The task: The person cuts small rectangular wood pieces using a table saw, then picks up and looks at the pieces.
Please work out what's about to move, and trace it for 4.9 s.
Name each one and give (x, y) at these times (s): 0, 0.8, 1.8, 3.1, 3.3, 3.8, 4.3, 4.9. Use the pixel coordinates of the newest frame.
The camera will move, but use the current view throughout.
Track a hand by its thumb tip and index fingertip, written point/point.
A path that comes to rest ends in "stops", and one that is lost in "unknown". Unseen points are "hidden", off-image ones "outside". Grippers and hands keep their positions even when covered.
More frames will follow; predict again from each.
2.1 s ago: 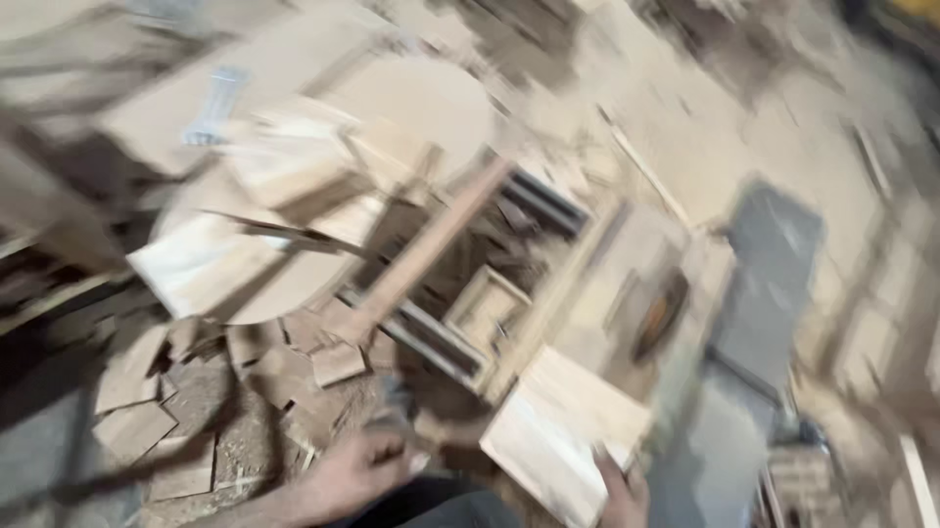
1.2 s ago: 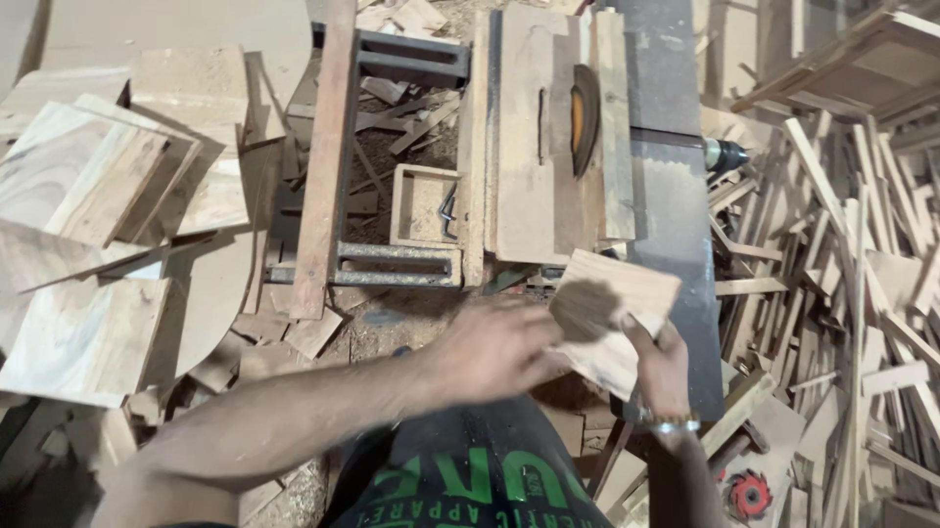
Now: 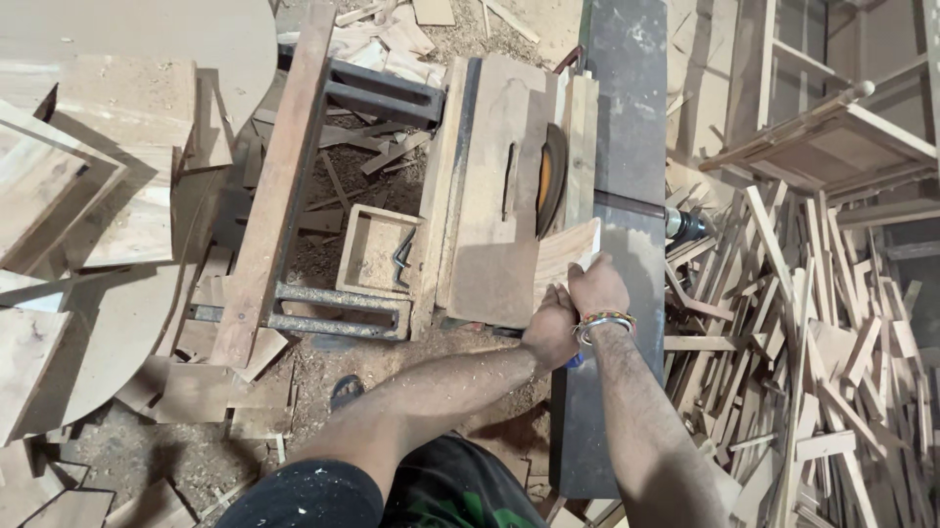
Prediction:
square wooden board with dark grain streak: (567, 261) (576, 233) (578, 213) (581, 193) (579, 190) stops
left hand: (569, 324)/(556, 282) (581, 298)/(568, 251) (579, 275)/(575, 270) (594, 257)/(585, 255) (592, 255)/(585, 253) (590, 255)/(584, 251) (587, 257)/(581, 245) (587, 250)/(579, 243)
right hand: (573, 265)/(599, 266) (578, 247)/(606, 242) (580, 218)/(608, 213) (583, 200)/(612, 197) (584, 199)/(614, 196) (584, 196)/(614, 192) stops

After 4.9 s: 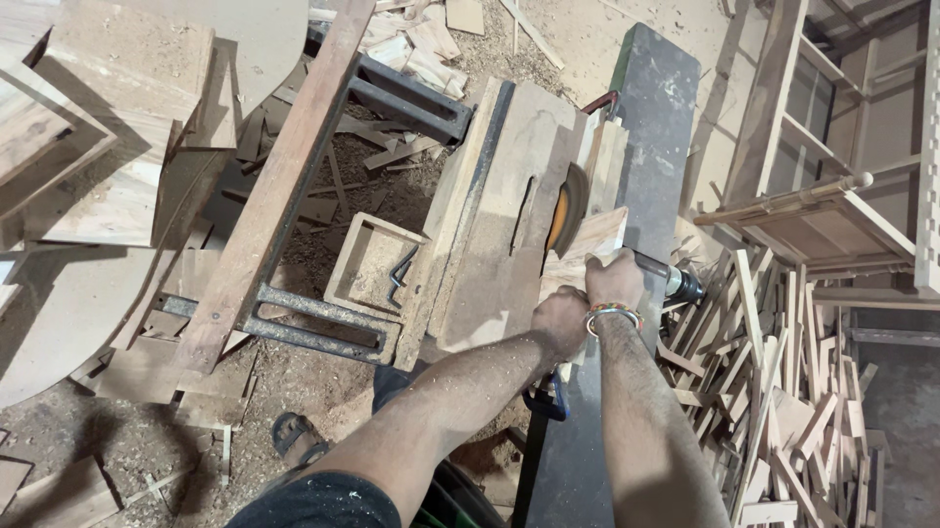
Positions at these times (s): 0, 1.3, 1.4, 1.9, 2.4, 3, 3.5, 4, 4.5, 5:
left hand: (579, 316)/(572, 306) (580, 313)/(575, 302) (577, 315)/(578, 311) (359, 268)/(351, 273) (242, 295)/(228, 302) (227, 295)/(213, 296) (230, 292)/(215, 295) (229, 291)/(213, 295) stops
right hand: (589, 257)/(616, 261) (590, 250)/(618, 256) (591, 248)/(617, 255) (591, 247)/(618, 250) (587, 247)/(616, 247) (591, 244)/(619, 247) (590, 245)/(616, 250) (590, 241)/(616, 246) (590, 236)/(616, 241) (590, 227)/(617, 231)

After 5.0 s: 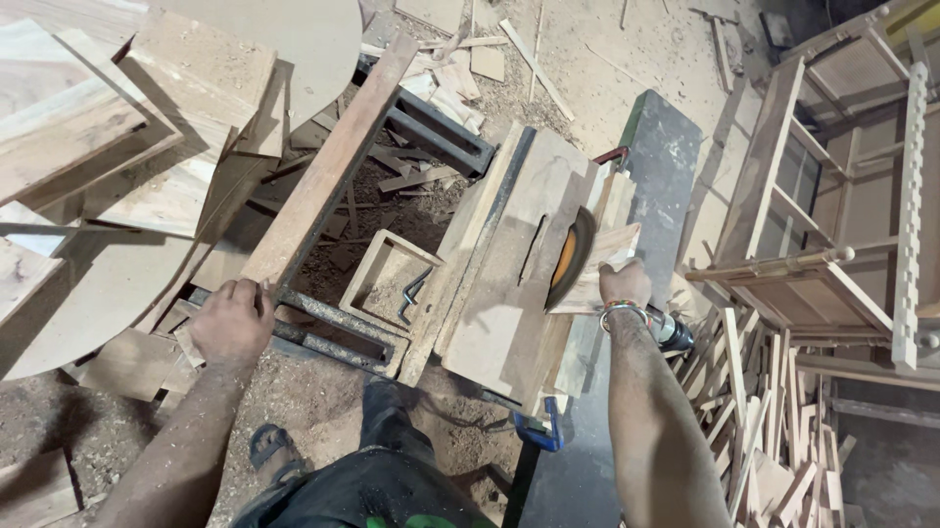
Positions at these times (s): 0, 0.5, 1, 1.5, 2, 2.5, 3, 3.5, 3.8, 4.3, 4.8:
square wooden board with dark grain streak: (595, 268) (595, 269) (589, 288) (611, 248) (614, 245) (572, 331) (517, 441) (498, 485) (480, 508) (509, 445) (542, 416)
left hand: (269, 289)/(247, 290) (267, 290)/(248, 294) (269, 286)/(251, 285) (274, 284)/(250, 292) (271, 292)/(252, 289) (266, 282)/(251, 284) (416, 398)/(410, 389) (448, 490)/(445, 460) (446, 489)/(439, 467) (446, 514)/(459, 455) (517, 477)/(516, 418)
right hand: (601, 264)/(625, 270) (600, 268)/(627, 271) (596, 283)/(622, 287) (612, 246)/(637, 248) (610, 244)/(633, 249) (578, 335)/(603, 339) (537, 463)/(553, 448) outside/(562, 525) outside/(498, 527) (503, 485)/(516, 503) (540, 453)/(536, 455)

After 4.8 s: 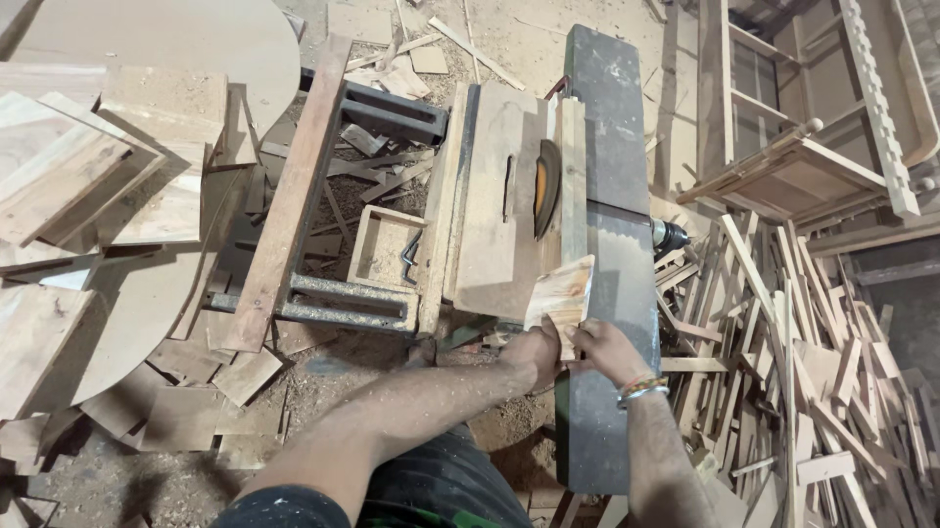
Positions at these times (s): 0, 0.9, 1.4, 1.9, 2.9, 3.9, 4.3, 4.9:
square wooden board with dark grain streak: (560, 301) (571, 244) (572, 214) (573, 212) (573, 195) (574, 182) stops
left hand: (556, 362)/(538, 314) (576, 303)/(553, 263) (579, 275)/(559, 236) (578, 277)/(573, 273) (576, 253)/(572, 249) (580, 241)/(572, 237) (582, 239)/(571, 231) (580, 230)/(574, 227)
right hand: (568, 329)/(567, 338) (578, 261)/(598, 261) (577, 230)/(599, 228) (578, 218)/(601, 217) (581, 196)/(603, 198) (582, 179)/(599, 181) stops

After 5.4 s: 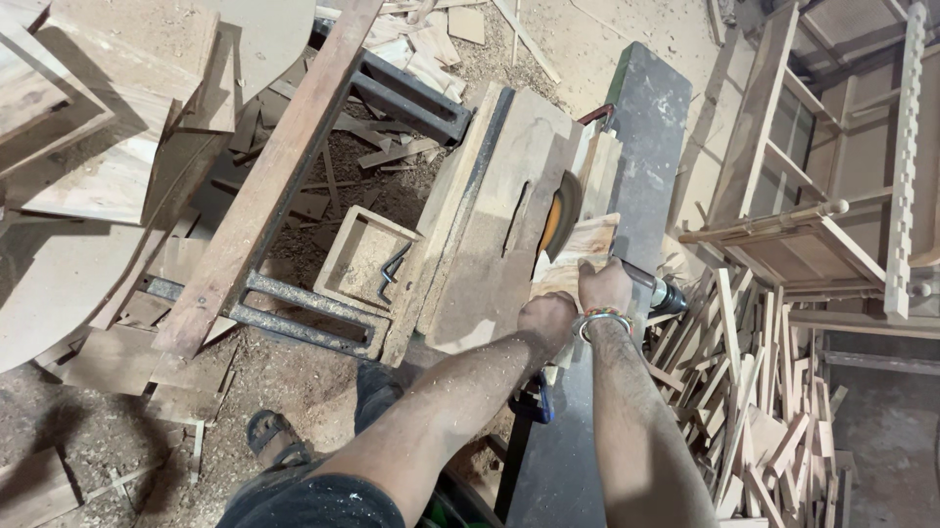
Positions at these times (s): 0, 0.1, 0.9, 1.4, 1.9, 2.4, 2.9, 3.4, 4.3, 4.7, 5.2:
square wooden board with dark grain streak: (574, 257) (575, 256) (576, 254) (576, 253) (575, 254) (576, 252) (575, 250) (576, 241) (591, 207) (561, 262) (493, 471)
left hand: (563, 320)/(560, 312) (563, 320)/(559, 311) (565, 317)/(561, 310) (318, 206)/(311, 207) (211, 270)/(194, 255) (211, 265)/(191, 251) (216, 262)/(193, 255) (216, 264)/(189, 253) (216, 261)/(194, 262) (211, 256)/(188, 259) (211, 289)/(188, 270)
right hand: (581, 261)/(604, 269) (582, 261)/(605, 269) (584, 256)/(607, 265) (585, 249)/(606, 255) (584, 248)/(604, 253) (586, 247)/(607, 254) (586, 243)/(607, 251) (589, 236)/(608, 244) (592, 200)/(617, 201) (568, 255)/(593, 254) (504, 475)/(536, 479)

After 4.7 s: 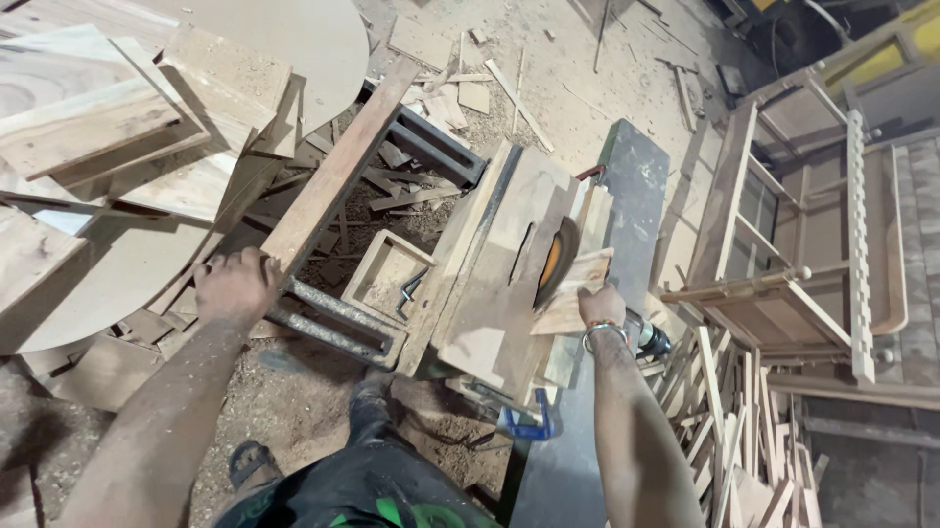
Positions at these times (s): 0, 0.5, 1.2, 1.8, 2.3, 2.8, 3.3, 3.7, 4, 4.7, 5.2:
square wooden board with dark grain streak: (573, 292) (512, 484) (316, 337) (328, 255) (314, 275) (291, 285) (281, 273) (342, 147) (320, 123) (261, 224) outside
left hand: (276, 261)/(251, 265) (271, 291)/(252, 274) (233, 407)/(252, 372) (231, 333)/(260, 307) (231, 328)/(244, 323) (183, 317)/(217, 316) (196, 312)/(223, 312) (64, 363)/(94, 362) (26, 391)/(62, 379) (40, 378)/(75, 364) (39, 384)/(74, 370)
right hand: (579, 285)/(601, 286) (524, 485)/(553, 494) (352, 361)/(358, 325) (370, 280)/(369, 252) (362, 291)/(357, 276) (352, 325)/(348, 301) (341, 287)/(335, 275) (379, 200)/(381, 195) (360, 191)/(371, 194) (321, 229)/(315, 223) (339, 53)/(336, 53)

